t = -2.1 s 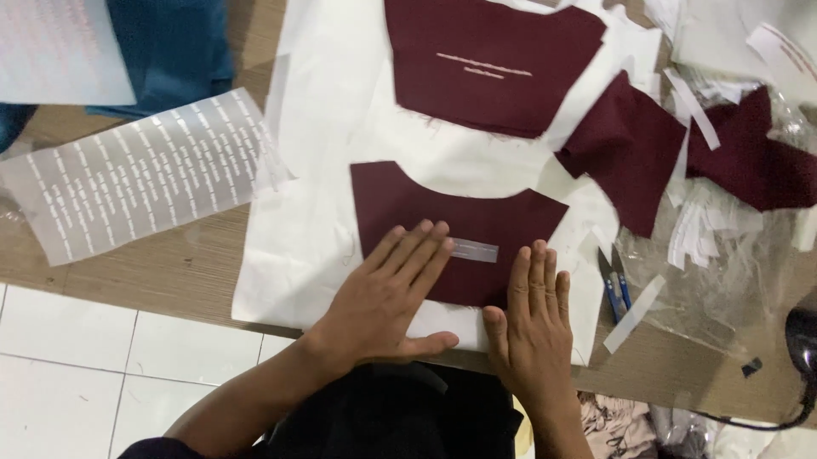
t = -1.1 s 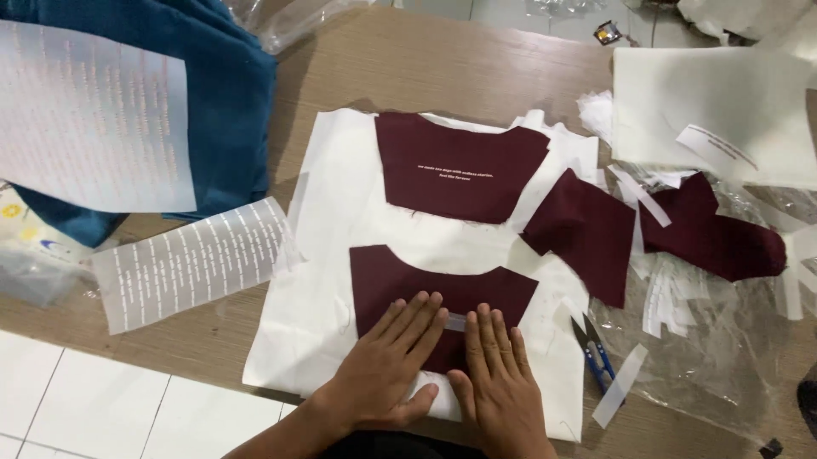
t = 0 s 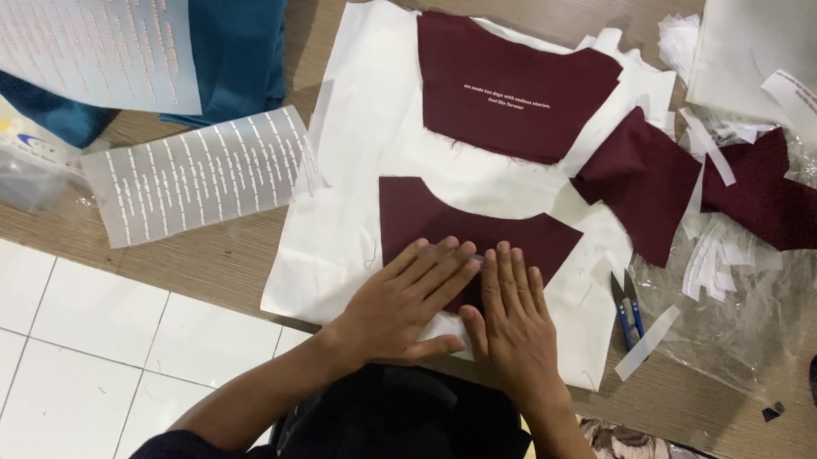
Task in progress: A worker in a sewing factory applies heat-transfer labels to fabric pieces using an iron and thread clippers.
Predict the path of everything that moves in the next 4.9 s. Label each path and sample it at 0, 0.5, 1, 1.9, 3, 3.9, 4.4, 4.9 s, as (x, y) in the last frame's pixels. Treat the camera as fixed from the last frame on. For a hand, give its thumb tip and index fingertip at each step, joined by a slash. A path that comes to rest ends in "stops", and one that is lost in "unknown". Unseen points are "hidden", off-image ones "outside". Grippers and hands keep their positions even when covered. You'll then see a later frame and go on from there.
translucent backing film strip: (477, 259) (477, 259) (477, 259) (437, 255) (503, 264) (670, 260) stops
black and silver iron: (812, 380) (812, 380) (812, 380) (812, 380) (812, 380) (812, 380) outside outside
left hand: (465, 344)/(469, 260) (407, 280)/(406, 212) (406, 282)/(399, 212) (396, 282)/(393, 230) (402, 276)/(398, 222) (405, 270)/(406, 215) (370, 253)/(380, 212) (353, 246)/(370, 216)
right hand: (463, 308)/(487, 255) (506, 296)/(537, 247) (441, 316)/(465, 251) (411, 262)/(423, 247) (526, 259)/(523, 264) (508, 295)/(548, 239) unknown

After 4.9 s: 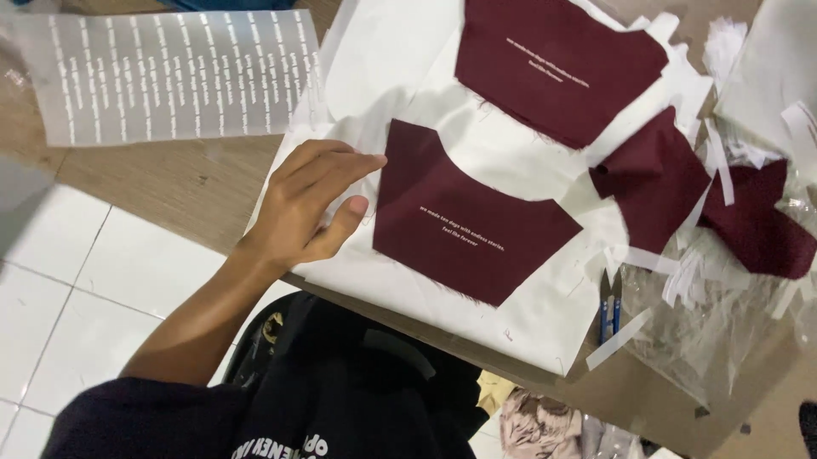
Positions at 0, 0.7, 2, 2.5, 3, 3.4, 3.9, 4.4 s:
black and silver iron: (808, 423) (491, 226) (569, 234) (693, 335) (778, 404) stops
left hand: (361, 198)/(383, 166) (340, 195)/(357, 158) (306, 173)/(318, 173) (319, 169)/(331, 167) (375, 187)/(382, 167) (378, 220)/(382, 162) (407, 301)/(423, 212) (409, 194)/(421, 151)
right hand: (708, 335)/(726, 314) (464, 215)/(512, 226) (649, 252)/(638, 294) unknown

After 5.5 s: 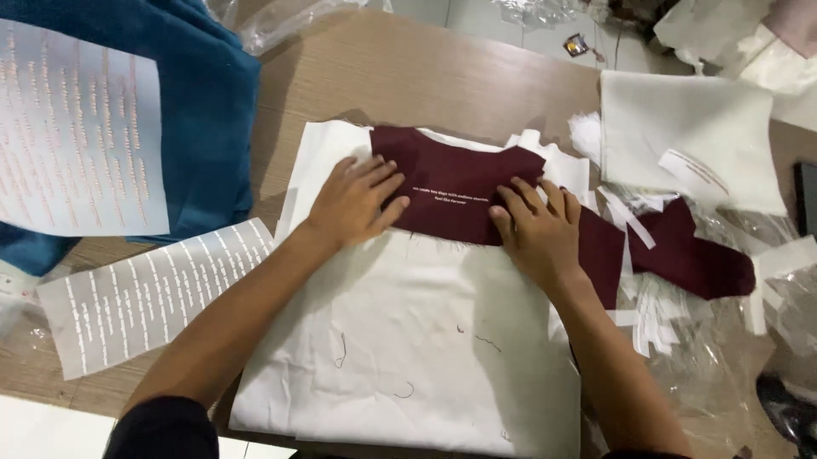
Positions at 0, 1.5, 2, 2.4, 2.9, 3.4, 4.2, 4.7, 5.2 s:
maroon fabric piece with frayed edges: (597, 252) (568, 294) (490, 274) (524, 252) (387, 333) (391, 289) (459, 319) (438, 339) (433, 343)
left hand: (407, 204)/(404, 180) (562, 284)/(574, 270) (448, 255)/(462, 236) (408, 247)/(420, 238) (331, 254)/(384, 256) (404, 358)/(408, 352) (363, 329)/(410, 344) (378, 421)/(399, 366) (391, 435)/(403, 369)
right hand: (496, 212)/(505, 195) (620, 326)/(653, 269) (627, 260)/(627, 270) (617, 273)/(620, 279) (444, 449)/(440, 435) (434, 312)/(430, 303) (513, 366)/(503, 352) (479, 399)/(484, 359) (488, 401)/(491, 364)

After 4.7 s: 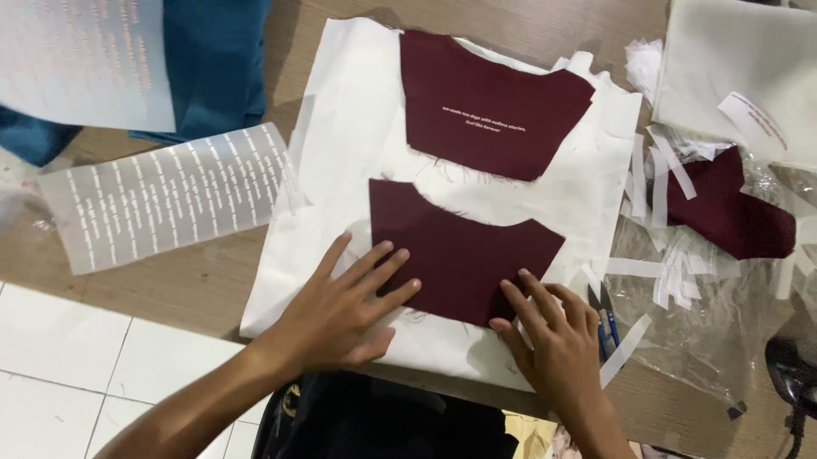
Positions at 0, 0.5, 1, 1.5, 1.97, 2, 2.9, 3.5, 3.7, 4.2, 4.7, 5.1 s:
heat-transfer label strip with text: hidden hidden (594, 280) (697, 300) (557, 318) (558, 313) (465, 310) (462, 296) (455, 278) (446, 264) stops
left hand: (394, 332)/(419, 282) (407, 345)/(423, 285) (409, 347)/(432, 288) (436, 342)/(450, 292) (531, 335)/(536, 296) (524, 330)/(530, 300) (413, 309)/(426, 293) (420, 301)/(424, 287) (418, 284)/(421, 265) (398, 301)/(399, 268) (401, 299)/(397, 264) (390, 294)/(393, 261)
right hand: (494, 322)/(505, 285) (504, 324)/(511, 290) (578, 306)/(592, 286) (714, 318)/(717, 308) (614, 313)/(614, 301) (611, 313)/(612, 300) (504, 328)/(506, 318) (503, 314)/(504, 309) (490, 292)/(491, 290) (505, 299)/(513, 279) (469, 305)/(483, 275) (491, 301)/(498, 282)

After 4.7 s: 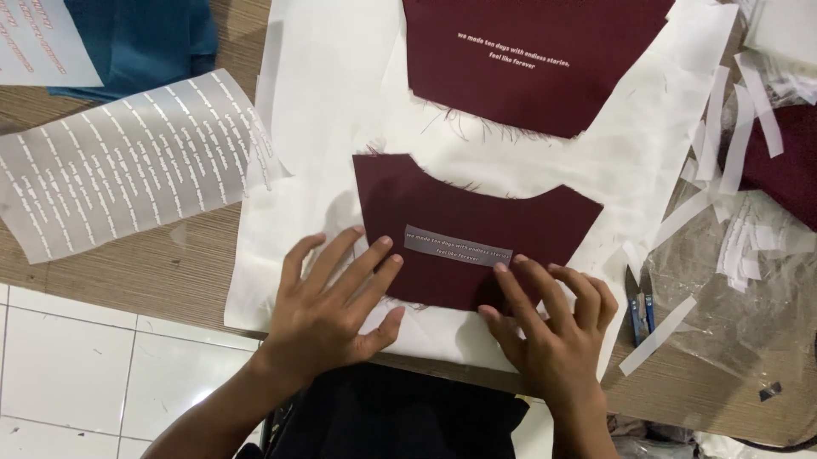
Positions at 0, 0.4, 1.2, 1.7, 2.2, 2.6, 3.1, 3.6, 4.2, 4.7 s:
left hand: (401, 302)/(396, 259) (388, 296)/(391, 254) (418, 297)/(414, 243) (420, 301)/(415, 245) (418, 306)/(413, 248) (422, 310)/(414, 250) (423, 312)/(414, 250) (426, 311)/(416, 249) (422, 310)/(416, 251) (420, 315)/(418, 256)
right hand: (483, 300)/(501, 268) (510, 296)/(519, 273) (495, 287)/(511, 264) (495, 289)/(512, 265) (497, 290)/(513, 268) (497, 290)/(514, 269) (497, 290)/(515, 270) (499, 288)/(515, 268) (499, 291)/(516, 270) (501, 295)/(518, 273)

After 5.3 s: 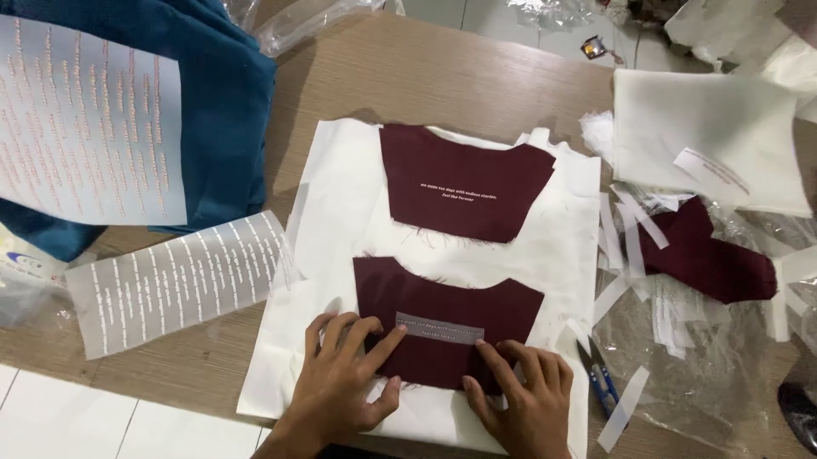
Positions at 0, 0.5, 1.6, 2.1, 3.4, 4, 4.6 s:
left hand: (399, 379)/(401, 329) (395, 376)/(399, 329) (399, 377)/(399, 327) (400, 375)/(401, 327) (403, 375)/(400, 327) (400, 373)/(401, 327) (387, 365)/(401, 328)
right hand: (467, 374)/(481, 344) (465, 370)/(479, 344) (466, 368)/(479, 343) (466, 369)/(480, 343) (468, 369)/(480, 346) (469, 367)/(480, 345) (483, 367)/(482, 345)

